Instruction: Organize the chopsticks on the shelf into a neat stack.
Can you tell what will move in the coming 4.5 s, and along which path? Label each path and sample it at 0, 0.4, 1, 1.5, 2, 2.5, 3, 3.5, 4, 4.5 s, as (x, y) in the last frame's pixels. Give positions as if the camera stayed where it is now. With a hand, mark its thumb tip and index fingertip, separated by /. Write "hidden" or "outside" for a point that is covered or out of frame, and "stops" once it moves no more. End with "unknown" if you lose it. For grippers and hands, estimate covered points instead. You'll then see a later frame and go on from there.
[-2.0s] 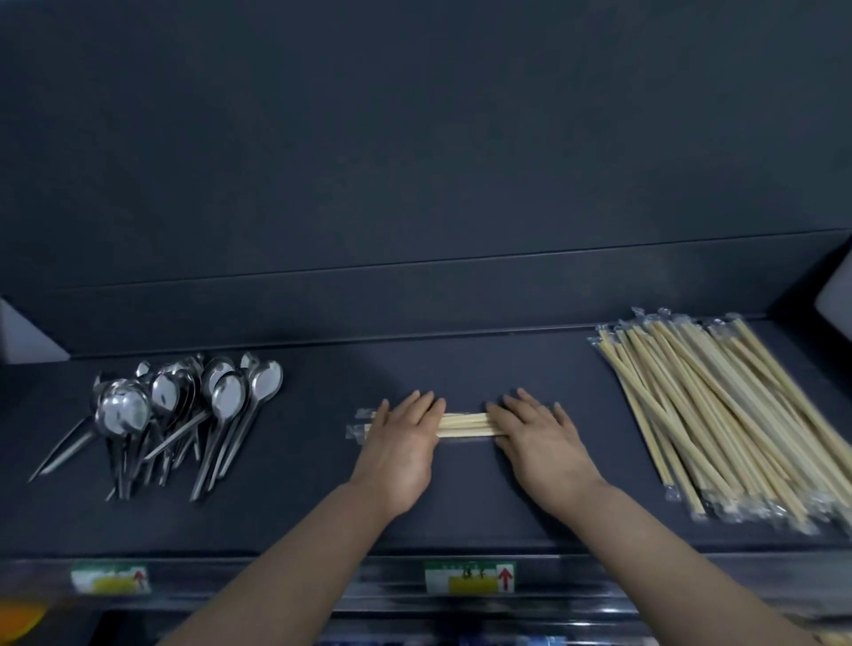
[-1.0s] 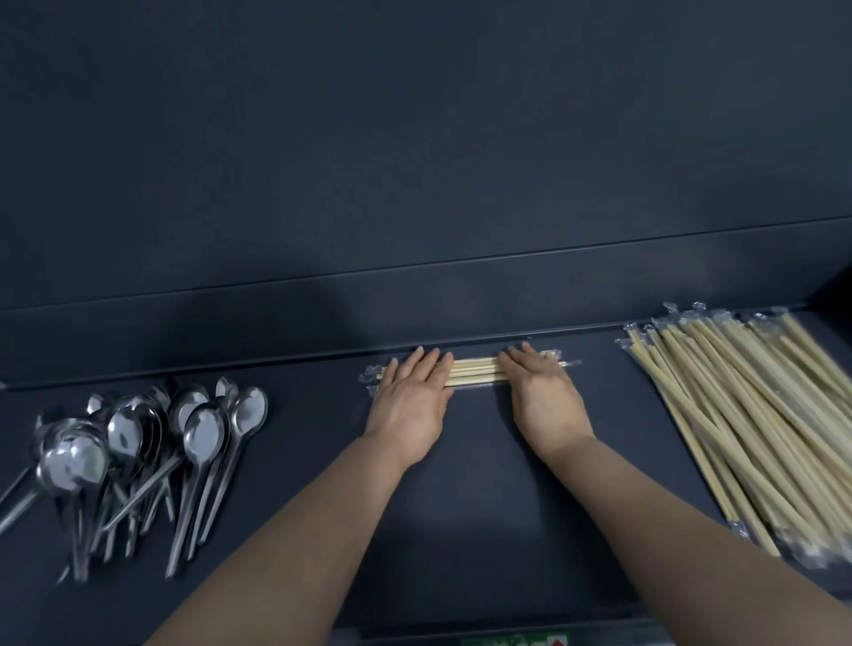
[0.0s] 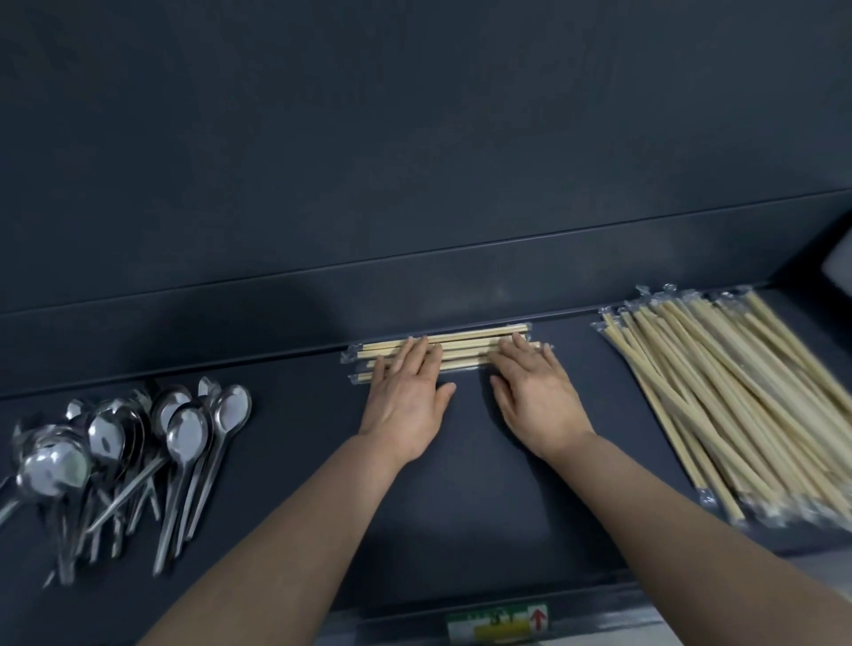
bunch of wrapped wooden chopsticks: hidden hidden (744, 399) (752, 394) (750, 357) (726, 320) (605, 355) (551, 382) (605, 381) (482, 378)
left hand: (451, 376)/(436, 335) (600, 369)/(592, 351) (749, 344)/(709, 373) (747, 348)/(724, 353) (757, 319)/(750, 318) (768, 273)/(719, 273) (660, 313)/(642, 289) (569, 323)/(572, 321) (679, 346)/(651, 344) (493, 342)/(409, 332)
right hand: (497, 376)/(491, 348) (689, 384)/(672, 352) (806, 391)/(753, 367) (835, 389)/(777, 369) (755, 383)/(752, 331) (716, 359)/(713, 323) (564, 412)/(564, 369) (576, 496)/(596, 395) (563, 427)/(569, 389) (548, 422)/(554, 411)

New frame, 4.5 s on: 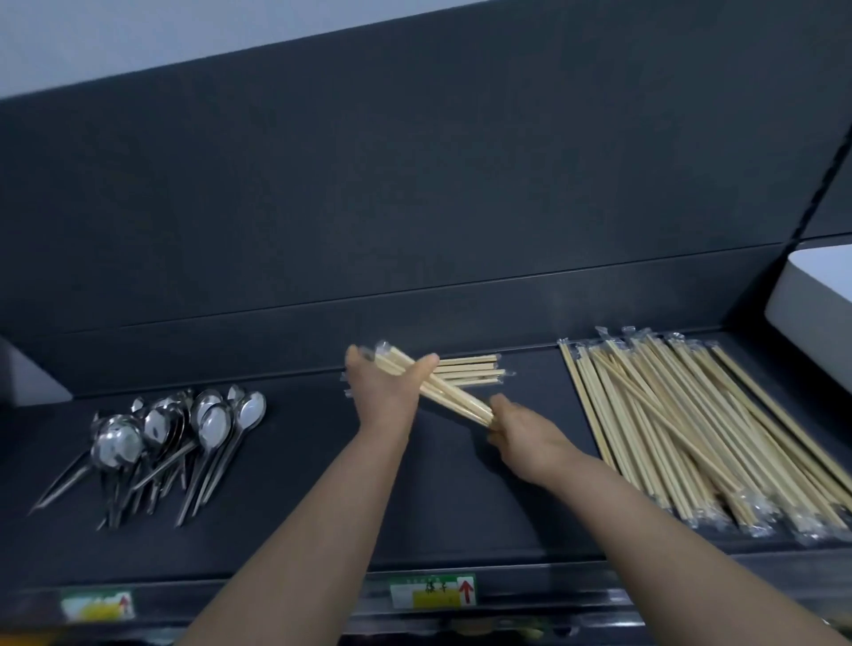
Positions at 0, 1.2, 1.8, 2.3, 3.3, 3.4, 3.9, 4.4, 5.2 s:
bunch of wrapped wooden chopsticks: (433, 386) (422, 408) (417, 392) (423, 389) (418, 385) (418, 385) hidden hidden hidden
bunch of wrapped wooden chopsticks: hidden hidden hidden hidden hidden hidden (649, 424) (606, 396) (622, 352)
left hand: (438, 355)/(379, 348) (379, 423)/(399, 376) (394, 389)/(346, 361) (418, 405)/(403, 369) (446, 410)/(457, 400) (482, 397)/(494, 389) (648, 395)/(627, 400) (629, 373)/(609, 375) (657, 342)/(657, 333)
right hand: (490, 428)/(493, 418) (474, 414)/(449, 369) (450, 398)/(473, 346) (453, 395)/(453, 360) (519, 427)/(508, 407) (555, 429)/(547, 412) (692, 415)/(689, 411) (713, 397)/(699, 390) (602, 408)/(599, 389)

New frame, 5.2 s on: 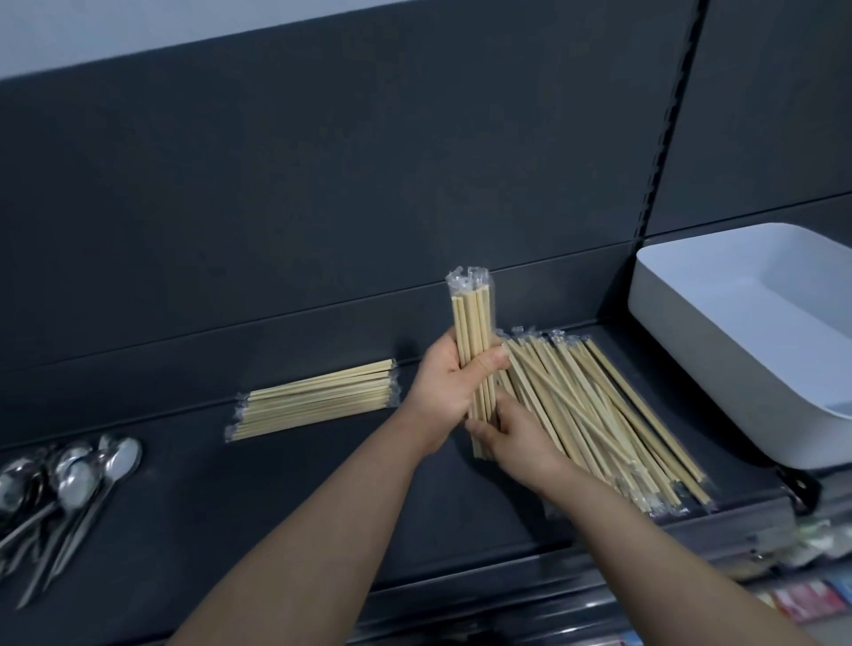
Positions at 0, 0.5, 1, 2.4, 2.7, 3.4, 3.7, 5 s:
bunch of wrapped wooden chopsticks: (477, 362) (329, 423) (305, 460) (306, 444) (306, 444) hidden hidden hidden
bunch of wrapped wooden chopsticks: hidden hidden hidden hidden hidden (569, 415) (549, 376) (369, 397)
left hand: (500, 352)/(499, 343) (333, 448)/(290, 375) (284, 474)/(281, 435) (435, 423)/(449, 409) (516, 410)/(515, 405) (572, 395)/(547, 404) (559, 360)/(555, 370) (395, 388)/(383, 386)
right hand: (468, 418)/(465, 400) (395, 450)/(387, 441) (322, 471)/(327, 424) (523, 434)/(503, 414) (613, 429)/(588, 397) (645, 435)/(591, 406) (555, 393)/(570, 352) (423, 452)/(421, 431)

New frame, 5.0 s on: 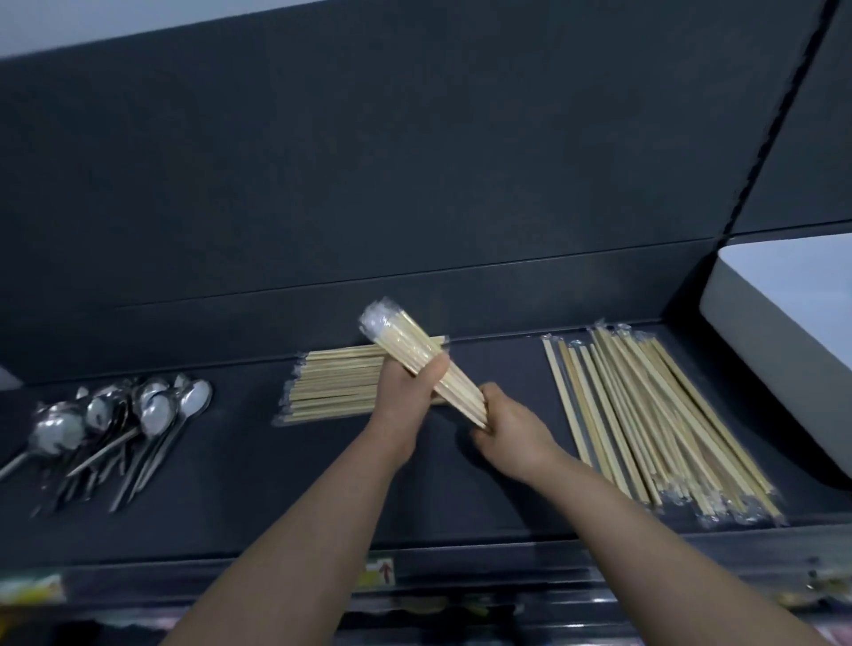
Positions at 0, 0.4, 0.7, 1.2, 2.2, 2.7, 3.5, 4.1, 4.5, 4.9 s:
bunch of wrapped wooden chopsticks: (429, 366) (357, 435) (357, 440) (352, 430) (352, 432) (356, 426) (359, 439) hidden hidden hidden
bunch of wrapped wooden chopsticks: hidden hidden hidden hidden hidden hidden (614, 417) (638, 415) (607, 347) (593, 313)
left hand: (455, 360)/(441, 358) (344, 455)/(338, 403) (344, 452)/(341, 405) (300, 428)/(328, 384) (344, 444)/(339, 400) (346, 427)/(349, 396) (572, 404)/(571, 395) (637, 385)/(613, 387) (619, 340)/(611, 333) (627, 314)/(608, 297)
right hand: (474, 426)/(473, 405) (383, 449)/(374, 406) (371, 456)/(380, 403) (393, 440)/(372, 397) (373, 438)/(382, 392) (382, 430)/(385, 389) (683, 433)/(663, 390) (668, 415)/(646, 398) (601, 380)/(620, 340) (580, 380)/(581, 351)

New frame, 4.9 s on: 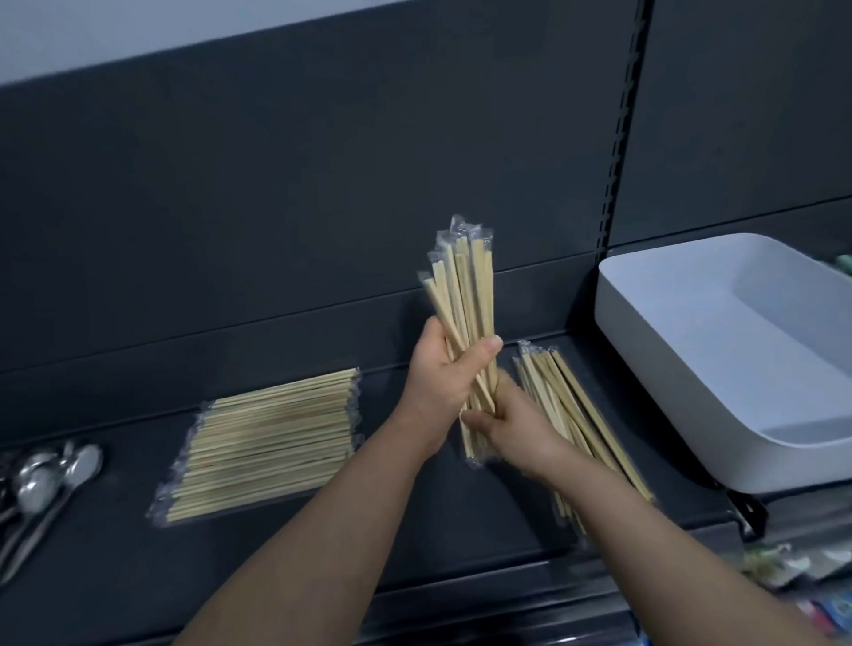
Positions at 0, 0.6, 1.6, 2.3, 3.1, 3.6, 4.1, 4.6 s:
bunch of wrapped wooden chopsticks: (469, 340) (475, 357) (247, 521) (243, 538) (243, 525) (241, 530) (236, 544) hidden
bunch of wrapped wooden chopsticks: (575, 426) (575, 426) (575, 426) (575, 426) (575, 426) (575, 426) (575, 426) (511, 441)
left hand: (492, 341)/(477, 323) (504, 344)/(494, 328) (209, 522)/(205, 499) (222, 538)/(216, 485) (241, 556)/(241, 490) (227, 525)/(245, 485) (411, 458)/(424, 431) (496, 418)/(485, 412)
right hand: (465, 407)/(468, 377) (451, 419)/(461, 409) (255, 546)/(269, 476) (252, 567)/(285, 473) (259, 536)/(285, 469) (287, 518)/(294, 476) (472, 458)/(482, 422) (522, 432)/(516, 419)

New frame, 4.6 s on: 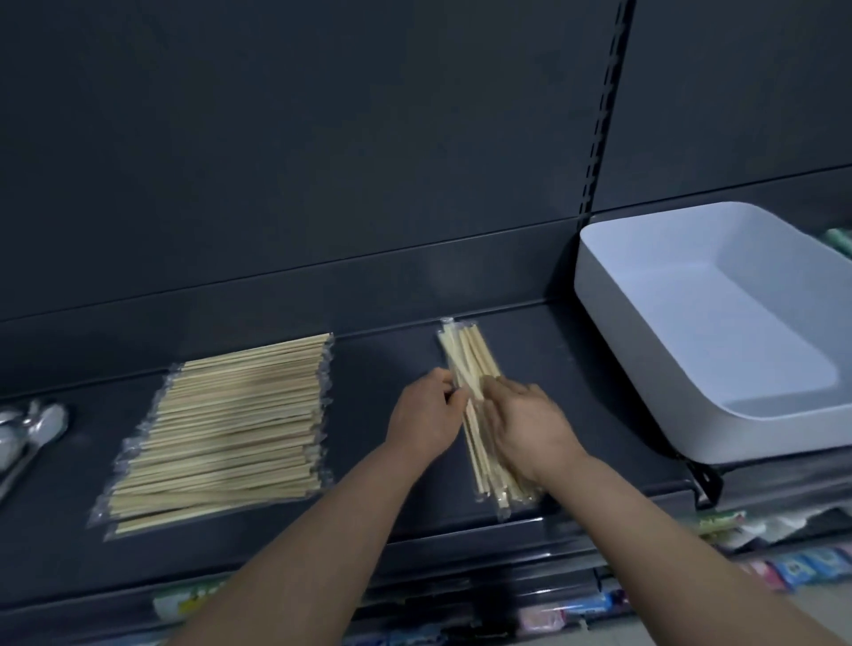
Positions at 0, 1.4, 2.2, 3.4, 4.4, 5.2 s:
bunch of wrapped wooden chopsticks: (481, 409) (449, 340) (221, 462) (219, 506) hidden hidden
small bunch of wrapped chopsticks: hidden hidden (489, 407) (489, 407) (489, 407) (442, 401)
left hand: (464, 385)/(455, 380) (472, 338)/(460, 328) (176, 424)/(129, 430) (166, 531)/(181, 483) (453, 411)/(449, 389) (449, 393)/(435, 389)
right hand: (489, 400)/(486, 387) (423, 401)/(427, 341) (320, 491)/(289, 460) (224, 514)/(228, 474) (532, 430)/(506, 397) (511, 415)/(495, 392)

